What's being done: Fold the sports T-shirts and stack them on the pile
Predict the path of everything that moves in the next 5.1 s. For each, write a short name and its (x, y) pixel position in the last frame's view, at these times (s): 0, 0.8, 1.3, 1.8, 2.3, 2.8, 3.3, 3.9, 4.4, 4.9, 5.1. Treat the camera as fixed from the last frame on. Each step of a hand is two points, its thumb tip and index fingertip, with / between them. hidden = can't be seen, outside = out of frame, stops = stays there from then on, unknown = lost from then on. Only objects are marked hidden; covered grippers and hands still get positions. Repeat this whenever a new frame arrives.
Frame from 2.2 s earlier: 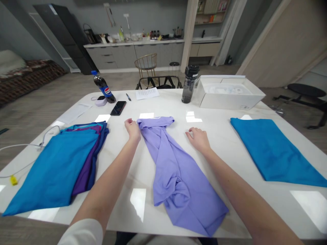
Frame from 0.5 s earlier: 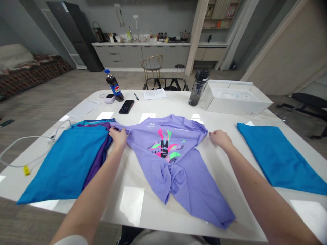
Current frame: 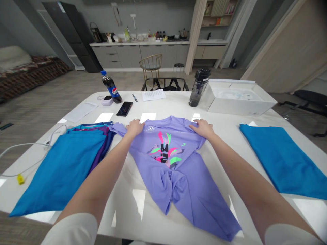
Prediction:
lavender sports T-shirt: (175, 162) (180, 151) (181, 150) (180, 153) (177, 167) (179, 170) (179, 174) (179, 166) (177, 164) (178, 158) (179, 159)
left hand: (144, 123)/(141, 122) (162, 105)/(160, 100) (169, 135)/(170, 128) (171, 184)/(175, 170) (138, 214)/(144, 209) (124, 232)/(139, 222) outside (143, 143)/(143, 135) (151, 115)/(149, 116) (146, 118)/(141, 115) (136, 123)/(133, 123)
right hand: (191, 125)/(194, 123) (220, 117)/(225, 116) (200, 133)/(202, 126) (194, 190)/(194, 183) (216, 216)/(216, 217) (235, 227)/(232, 224) outside (217, 154)/(215, 152) (205, 118)/(208, 118) (210, 121)/(215, 117) (211, 126)/(215, 120)

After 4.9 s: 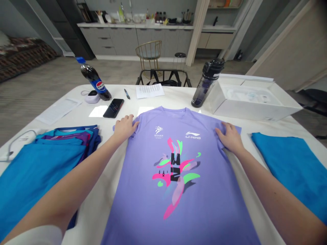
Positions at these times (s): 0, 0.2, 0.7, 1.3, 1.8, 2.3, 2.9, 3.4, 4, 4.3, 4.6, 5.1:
lavender sports T-shirt: (176, 174) (177, 174) (178, 172) (178, 171) (178, 171) (174, 168) (175, 169) (175, 167) (178, 177) (178, 189) (177, 193) (177, 186)
left hand: (138, 122)/(132, 118) (126, 129)/(122, 128) (137, 124)/(131, 126) (133, 117)/(128, 117) (146, 122)/(144, 119) (152, 116)/(147, 110) (144, 122)/(142, 115) (155, 119)/(152, 113) (176, 165)/(175, 149) (176, 204)/(178, 179) (177, 240)/(184, 210) (175, 201)/(178, 178)
right hand: (217, 127)/(222, 122) (217, 133)/(222, 126) (213, 127)/(215, 122) (212, 128)/(215, 121) (211, 124)/(213, 120) (183, 122)/(187, 115) (210, 126)/(215, 121) (205, 122)/(212, 118) (182, 166)/(182, 151) (182, 201)/(182, 176) (185, 225)/(184, 193) (194, 194)/(191, 173)

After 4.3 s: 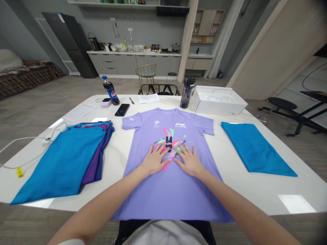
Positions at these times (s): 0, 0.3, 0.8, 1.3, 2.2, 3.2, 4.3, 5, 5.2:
lavender sports T-shirt: (171, 154) (170, 154) (171, 152) (171, 153) (170, 153) (170, 153) (164, 150) (160, 151) (159, 152)
left hand: (170, 161)/(171, 149) (171, 178)/(174, 162) (169, 158)/(171, 146) (170, 126)/(168, 120) unknown
right hand: (174, 160)/(173, 148) (176, 172)/(175, 156) (182, 156)/(179, 145) (181, 129)/(183, 122) (181, 129)/(182, 123) (207, 120)/(208, 118) (174, 114)/(171, 110) (176, 110)/(177, 109) (171, 117)/(171, 115)

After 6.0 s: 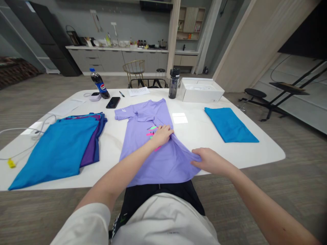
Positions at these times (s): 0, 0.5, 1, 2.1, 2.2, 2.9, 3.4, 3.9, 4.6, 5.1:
lavender sports T-shirt: (153, 140) (151, 140) (152, 139) (152, 137) (152, 137) (152, 132) (156, 135) (157, 135) (157, 138) (157, 141)
left hand: (168, 135)/(173, 133) (159, 166)/(164, 165) (146, 123)/(149, 118) (124, 110)/(121, 107) (122, 111)/(120, 110) (151, 91)/(151, 94) (149, 103)/(151, 101) (143, 100)/(143, 101) (158, 117)/(156, 112) (155, 126)/(153, 120)
right hand: (192, 162)/(196, 162) (172, 170)/(175, 170) (168, 135)/(171, 139) (146, 102)/(145, 101) (141, 104)/(139, 101) (150, 98)/(149, 98) (160, 107)/(163, 108) (168, 103)/(168, 104) (159, 115)/(160, 111) (161, 113)/(162, 110)

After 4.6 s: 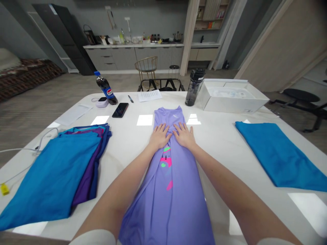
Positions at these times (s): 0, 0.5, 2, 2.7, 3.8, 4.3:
lavender sports T-shirt: (170, 162) (170, 167) (174, 183) (175, 179) (173, 147) (173, 146)
left hand: (172, 134)/(169, 126) (168, 148)/(166, 138) outside (149, 238)/(160, 242) (158, 143)/(160, 142) (159, 136)/(158, 140)
right hand: (174, 131)/(174, 125) (176, 129)/(177, 125) (177, 198)/(170, 192) (212, 222)/(201, 231) (187, 142)/(186, 141) (186, 138)/(187, 138)

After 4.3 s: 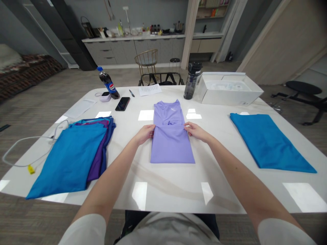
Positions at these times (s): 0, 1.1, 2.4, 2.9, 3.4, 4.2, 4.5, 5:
lavender sports T-shirt: (171, 135) (170, 134) (171, 134) (170, 124) (170, 122) (169, 124) (170, 120) (169, 119)
left hand: (158, 126)/(158, 129) (158, 125)/(158, 121) (158, 129)/(157, 132) (158, 109)/(157, 108) (157, 101)/(157, 99) (167, 108)/(165, 104) (171, 122)/(170, 116) (170, 122)/(169, 117)
right hand: (183, 128)/(183, 128) (182, 124)/(184, 121) (182, 132)/(187, 134) (180, 110)/(183, 113) (179, 101)/(180, 104) (170, 105)/(173, 101) (172, 104)/(174, 100) (174, 126)/(175, 119)

